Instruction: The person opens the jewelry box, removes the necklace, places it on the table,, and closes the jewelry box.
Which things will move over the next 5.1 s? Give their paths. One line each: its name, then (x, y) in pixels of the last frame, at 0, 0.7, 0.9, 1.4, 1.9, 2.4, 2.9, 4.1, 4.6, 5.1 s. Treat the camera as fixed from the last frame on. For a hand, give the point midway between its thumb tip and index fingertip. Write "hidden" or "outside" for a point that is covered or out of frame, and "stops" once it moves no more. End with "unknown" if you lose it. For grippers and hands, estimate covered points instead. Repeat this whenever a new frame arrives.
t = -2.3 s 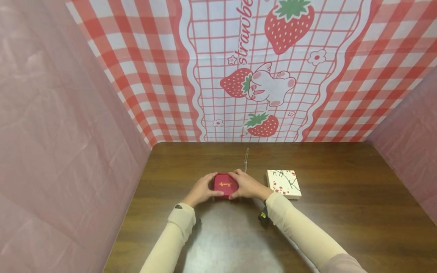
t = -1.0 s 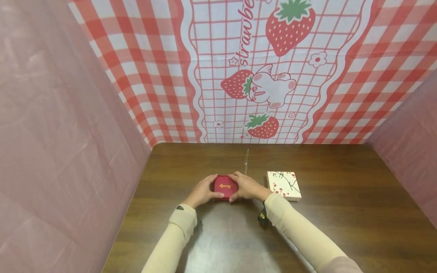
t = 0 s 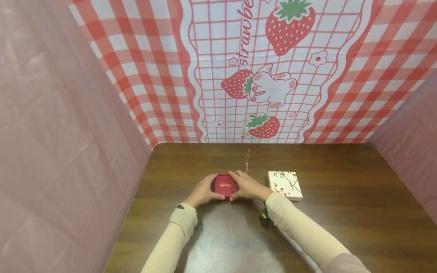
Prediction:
beige jewelry box base with black lining: (292, 199) (292, 199) (292, 199) (292, 199) (284, 197) (284, 199) (283, 200) (277, 199) (279, 200) (279, 196)
left hand: (225, 184) (224, 181) (224, 180) (224, 180) (224, 180) (231, 171) (246, 172) (273, 187) (273, 188) (274, 184)
right hand: (232, 184) (246, 172) (255, 170) (275, 174) (283, 180) (284, 183) (283, 183) (281, 186) (282, 186) (283, 183)

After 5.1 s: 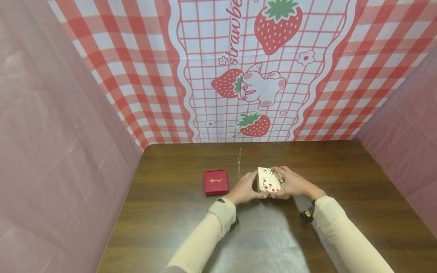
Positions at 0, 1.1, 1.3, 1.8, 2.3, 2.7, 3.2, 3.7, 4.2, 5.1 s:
cream floral box lid: (270, 180) (270, 178) (270, 178) (272, 178) (273, 176) (281, 170) (291, 173) (299, 177) (304, 185) (303, 204)
beige jewelry box base with black lining: (270, 194) (268, 192) (269, 192) (270, 193) (271, 193) (268, 182) (266, 179) (267, 175) stops
left hand: (266, 182) (264, 177) (265, 176) (265, 177) (265, 178) (263, 178) (262, 177) stops
right hand: (275, 181) (273, 178) (274, 177) (275, 178) (276, 176) (286, 171) (296, 174) (304, 178) (307, 185) (308, 206)

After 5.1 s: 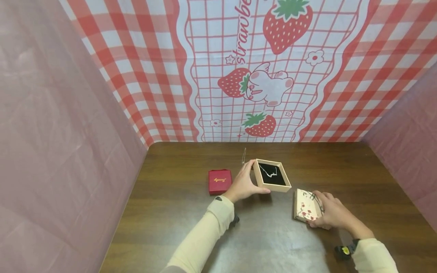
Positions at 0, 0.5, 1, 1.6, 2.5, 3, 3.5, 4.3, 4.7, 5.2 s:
beige jewelry box base with black lining: (272, 175) (273, 176) (273, 177) (274, 178) (277, 180) stops
right hand: (314, 208) (313, 205) (313, 192) (306, 181) (294, 181) (291, 179) stops

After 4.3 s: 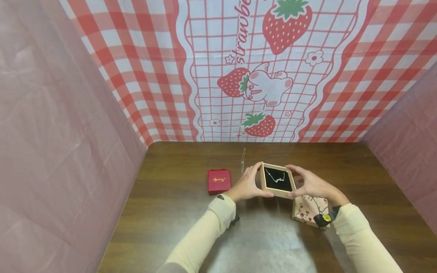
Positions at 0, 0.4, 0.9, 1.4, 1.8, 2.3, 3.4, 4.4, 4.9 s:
right hand: (290, 180) (289, 178) (290, 178) (290, 178) (290, 180) (289, 179) (286, 173) (282, 172) (279, 180)

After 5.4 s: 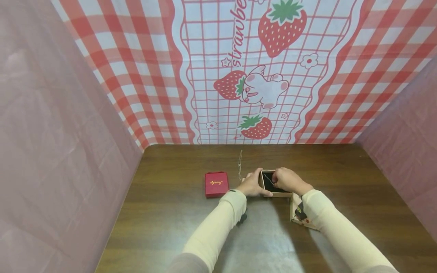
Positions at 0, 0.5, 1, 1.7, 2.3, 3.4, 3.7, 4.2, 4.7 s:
right hand: (278, 184) (278, 186) (275, 181) (276, 178) (281, 178) stops

